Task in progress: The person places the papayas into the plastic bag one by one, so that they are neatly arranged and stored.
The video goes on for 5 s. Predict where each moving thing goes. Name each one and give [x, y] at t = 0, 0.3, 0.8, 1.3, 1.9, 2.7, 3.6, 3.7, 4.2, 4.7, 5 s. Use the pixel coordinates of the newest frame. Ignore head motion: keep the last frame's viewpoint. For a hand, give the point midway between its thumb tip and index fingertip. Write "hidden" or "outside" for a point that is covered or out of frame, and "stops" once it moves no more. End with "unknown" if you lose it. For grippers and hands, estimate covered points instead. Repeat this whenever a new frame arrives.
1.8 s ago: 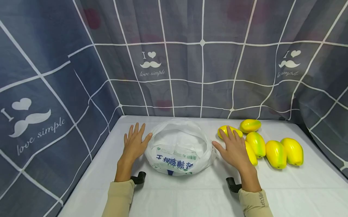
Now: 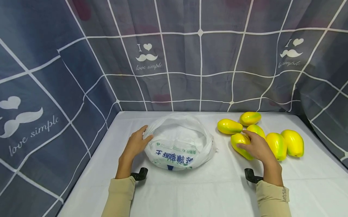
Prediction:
yellow-green papaya: [242, 145] [240, 146] [239, 145] [239, 145] [239, 145] [239, 145] [238, 138] [236, 137] [225, 132] [208, 131] [192, 132]
right hand: [240, 139] [237, 141] [238, 141] [238, 142] [238, 141] [238, 141] [237, 134] [236, 132] [225, 129] [208, 132] [191, 132]

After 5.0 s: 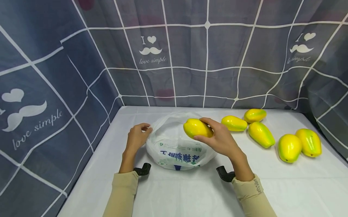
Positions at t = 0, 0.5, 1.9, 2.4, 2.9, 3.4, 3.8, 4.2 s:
yellow-green papaya: [198, 130] [181, 122] [170, 127] [170, 128] [170, 128] stops
right hand: [196, 129] [178, 123] [167, 125] [168, 126] [169, 127] [170, 128] [174, 129] [183, 133]

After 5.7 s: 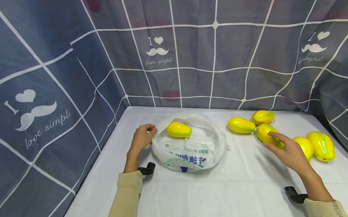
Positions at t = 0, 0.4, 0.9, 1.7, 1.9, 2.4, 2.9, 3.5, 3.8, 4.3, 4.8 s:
yellow-green papaya: [269, 136] [267, 136] [267, 136] [267, 136] [267, 136] [267, 136] [267, 138] [267, 138] [265, 138] [254, 135] [238, 137]
right hand: [267, 139] [265, 133] [267, 128] [267, 130] [267, 131] [266, 132] [267, 133] [268, 133] [267, 133] [253, 131] [239, 134]

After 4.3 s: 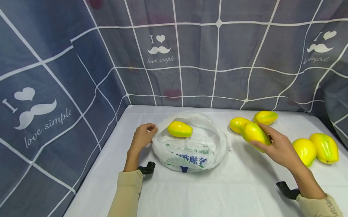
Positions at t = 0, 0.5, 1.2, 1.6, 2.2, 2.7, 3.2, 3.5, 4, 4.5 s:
yellow-green papaya: [256, 136] [241, 138] [222, 141] [207, 140] [190, 138] [182, 137] [176, 138] stops
right hand: [256, 133] [241, 136] [222, 141] [207, 140] [188, 138] [182, 138] [176, 137] stops

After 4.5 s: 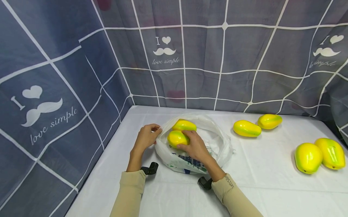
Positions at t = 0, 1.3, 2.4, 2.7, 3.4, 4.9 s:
right hand: [178, 139] [179, 140] [217, 132] [231, 132] [242, 133] [247, 121]

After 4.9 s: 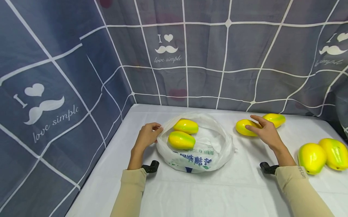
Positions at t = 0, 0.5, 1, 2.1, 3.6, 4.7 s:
right hand: [249, 121] [249, 125] [248, 127] [247, 129] [247, 128] [247, 125]

